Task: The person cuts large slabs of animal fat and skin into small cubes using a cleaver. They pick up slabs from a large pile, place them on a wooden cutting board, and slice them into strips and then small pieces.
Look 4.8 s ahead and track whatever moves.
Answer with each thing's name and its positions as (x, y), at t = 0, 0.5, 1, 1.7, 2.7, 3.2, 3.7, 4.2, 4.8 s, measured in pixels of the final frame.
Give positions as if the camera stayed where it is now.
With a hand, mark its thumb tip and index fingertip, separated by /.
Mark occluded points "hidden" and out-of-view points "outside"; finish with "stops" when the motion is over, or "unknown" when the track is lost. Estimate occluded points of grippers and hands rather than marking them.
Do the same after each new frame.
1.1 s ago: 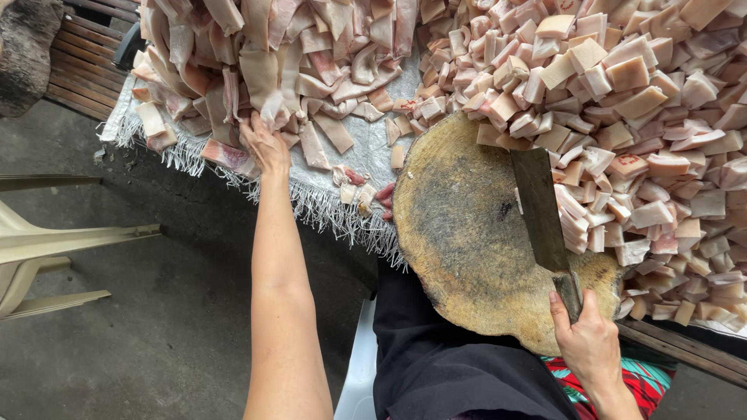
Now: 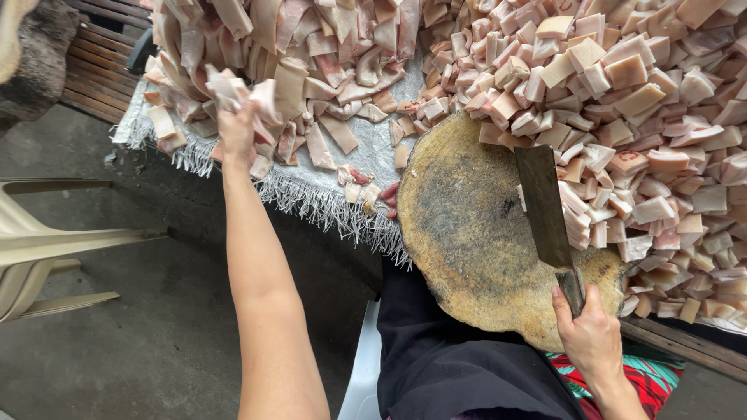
steel cleaver: (546, 222) (538, 223) (542, 223) (541, 222) (564, 251) (528, 237) (513, 235) (555, 239) (553, 261)
rectangular pork skin strip with ragged tip: hidden (499, 240) (499, 240) (499, 240) (499, 240) (498, 251) (505, 261) (516, 266) hidden
short tapered pork skin strip: hidden (466, 213) (462, 219) (465, 211) (446, 237) (437, 250) (437, 250) (440, 247) (511, 238)
wedge-shaped pink pork fat strip: hidden (465, 254) (458, 233) (466, 257) stops
long white and pink pork fat strip: (237, 93) (453, 210) (426, 196) (432, 192) stops
left hand: (253, 97)/(240, 85) (460, 211)/(454, 195) (430, 190)/(417, 170) (502, 259)/(479, 230) (452, 246)/(455, 221) (486, 254)/(481, 243) (494, 249)/(491, 247) (436, 243)/(429, 225) (492, 241)/(492, 233)
right hand: (555, 290)/(574, 293) (553, 300)/(575, 301) (554, 302)/(576, 303) (552, 301)/(575, 301) (580, 350)/(595, 346) (548, 321)/(567, 321) (527, 313)/(547, 313) (565, 347)/(580, 346) (571, 346)/(587, 348)

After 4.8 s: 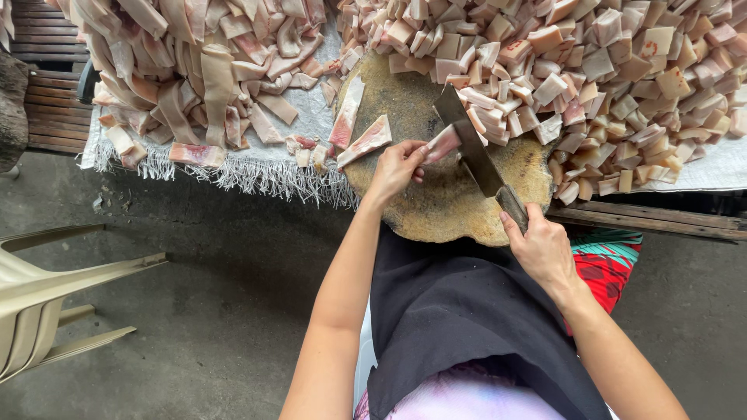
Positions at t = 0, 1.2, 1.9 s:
steel cleaver: (473, 149) (428, 109) (497, 121)
left hand: (422, 150)/(424, 146) (417, 160)/(415, 160) (368, 118)/(371, 103)
right hand: (503, 216)/(520, 216) (459, 197)/(478, 192) (514, 211)/(527, 206)

